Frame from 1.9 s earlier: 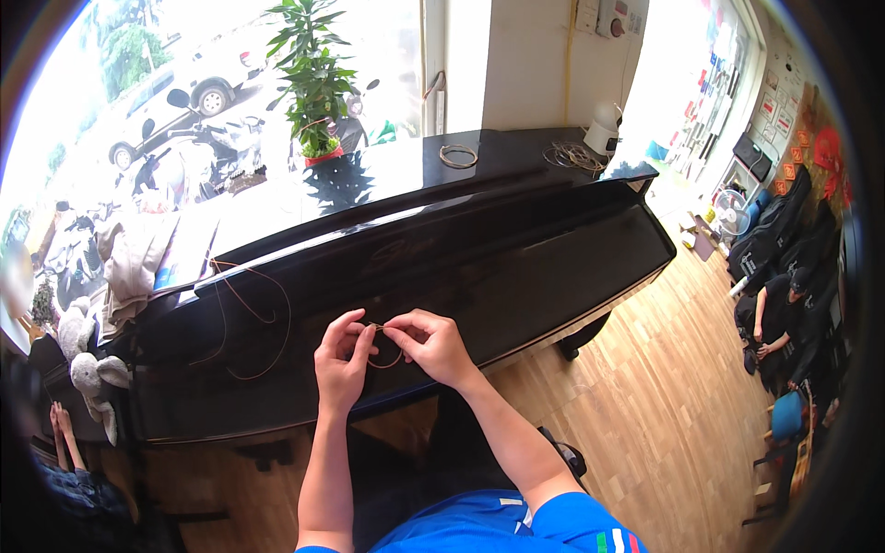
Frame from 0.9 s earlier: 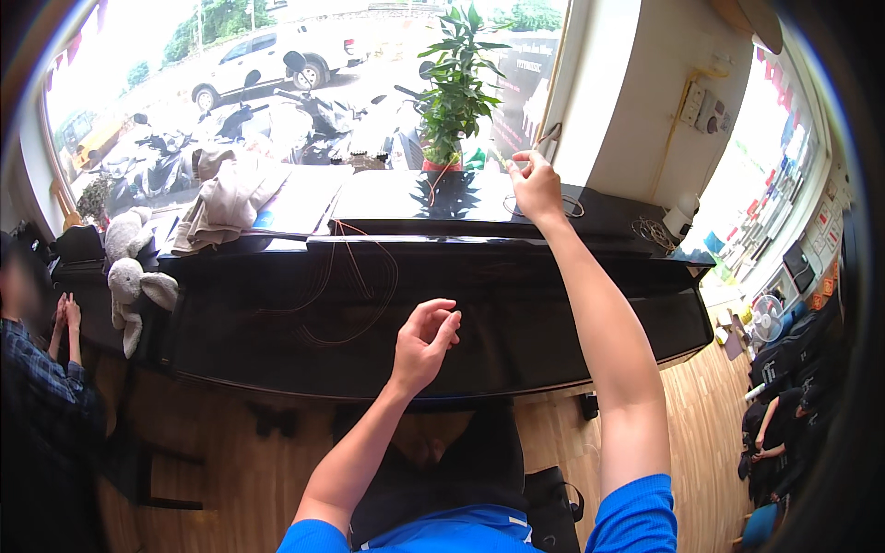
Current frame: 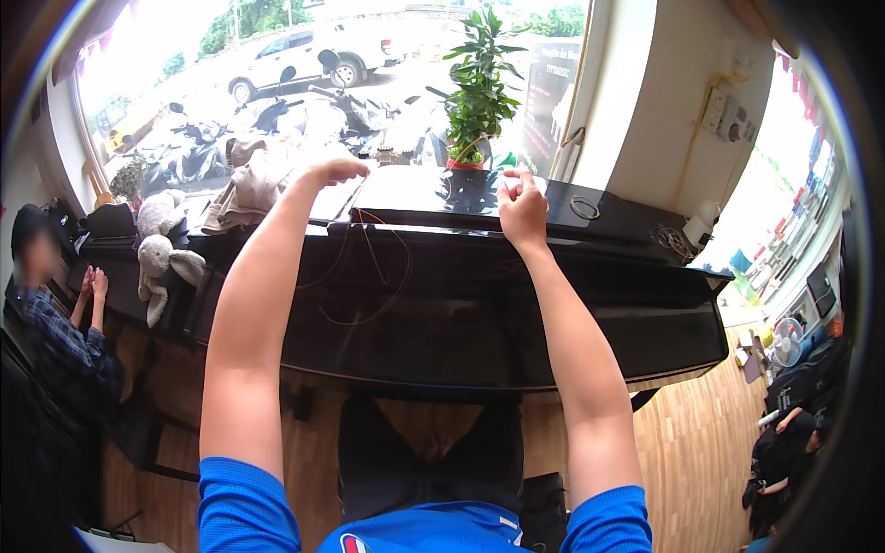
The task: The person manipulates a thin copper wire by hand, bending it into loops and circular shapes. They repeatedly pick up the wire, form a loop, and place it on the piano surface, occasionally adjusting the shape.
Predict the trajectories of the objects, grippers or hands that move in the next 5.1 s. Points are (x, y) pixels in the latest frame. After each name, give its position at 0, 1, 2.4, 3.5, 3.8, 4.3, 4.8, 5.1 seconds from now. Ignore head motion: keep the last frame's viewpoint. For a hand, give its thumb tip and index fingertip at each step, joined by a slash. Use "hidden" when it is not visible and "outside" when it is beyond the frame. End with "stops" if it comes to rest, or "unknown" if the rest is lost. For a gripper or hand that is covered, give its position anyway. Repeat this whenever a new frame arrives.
long copper wire string: (358, 187) (380, 55) (408, 306) (442, 315) (447, 315) (472, 339) (475, 343) (472, 331)
left hand: (369, 168)/(360, 168) (350, 47)/(355, 48) (473, 328)/(462, 295) (456, 306)/(461, 314) (459, 310)/(463, 315) (469, 346)/(472, 342) (466, 342)/(466, 338) (456, 328)/(461, 328)
right hand: (502, 184)/(507, 176) (370, 14)/(369, 22) (472, 297)/(484, 321) (514, 302)/(512, 323) (561, 292)/(550, 287) (476, 293)/(466, 285) (484, 353)/(479, 357) (485, 348)/(468, 356)

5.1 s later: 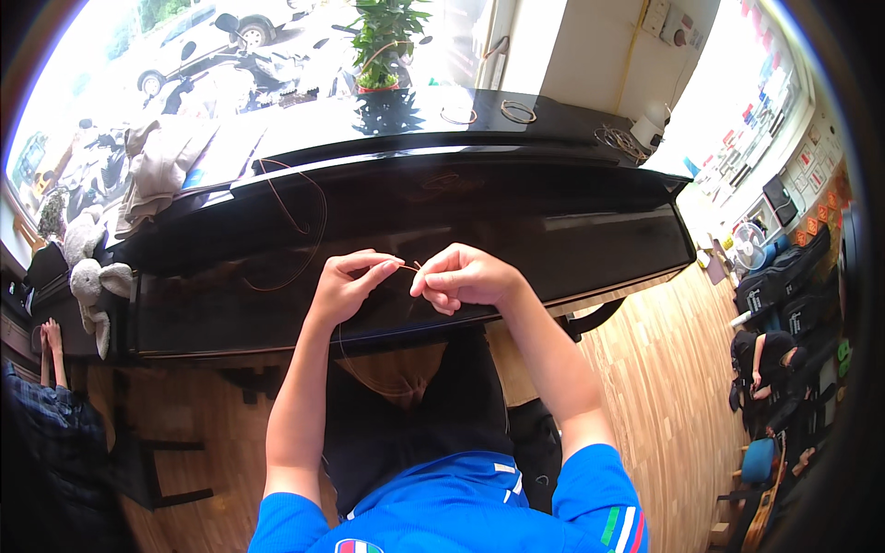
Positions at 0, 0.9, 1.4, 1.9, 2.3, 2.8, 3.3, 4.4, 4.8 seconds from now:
long copper wire string: (409, 267) (432, 258) (425, 276) (446, 240) (430, 254) (432, 274) (430, 243) (404, 273) (402, 271)
left hand: (392, 267)/(397, 266) (407, 286)/(414, 277) (406, 281)/(410, 274) (404, 280)/(411, 270) (409, 286)/(414, 279) (398, 270)/(403, 259) (405, 278)/(409, 270) (395, 257)/(401, 258) (391, 261)/(396, 259)
right hand: (428, 283)/(411, 296) (441, 261)/(424, 242) (428, 293)/(422, 289) (510, 211)/(493, 201) (424, 279)/(415, 267) (461, 250)/(445, 264) (417, 259)/(414, 253) (412, 259)/(404, 260) (441, 239)/(407, 266)

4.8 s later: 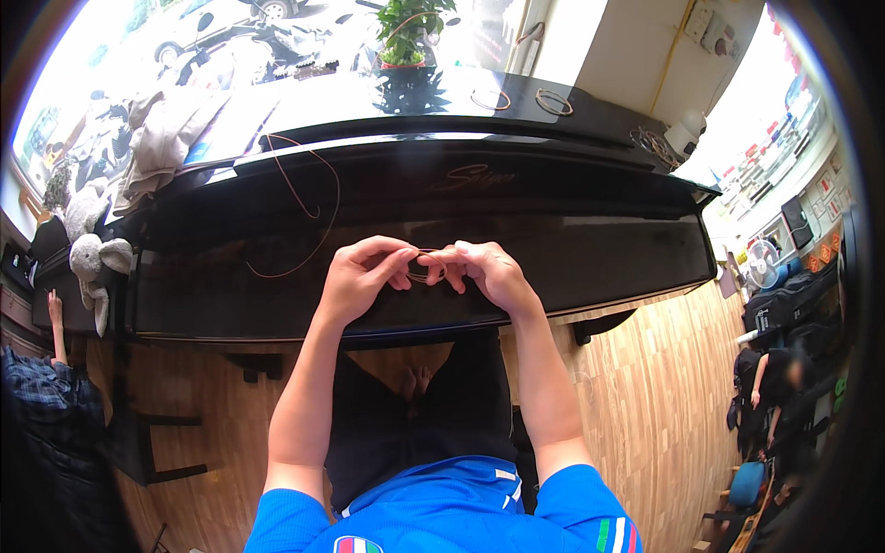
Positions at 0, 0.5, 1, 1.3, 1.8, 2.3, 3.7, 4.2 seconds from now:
right hand: (465, 234)/(426, 260) (442, 262)/(428, 254) (440, 272)/(437, 272) (432, 264)/(428, 256) (448, 244)/(445, 221) (454, 242)/(435, 242) (465, 247)/(430, 263) (442, 280)/(430, 270)

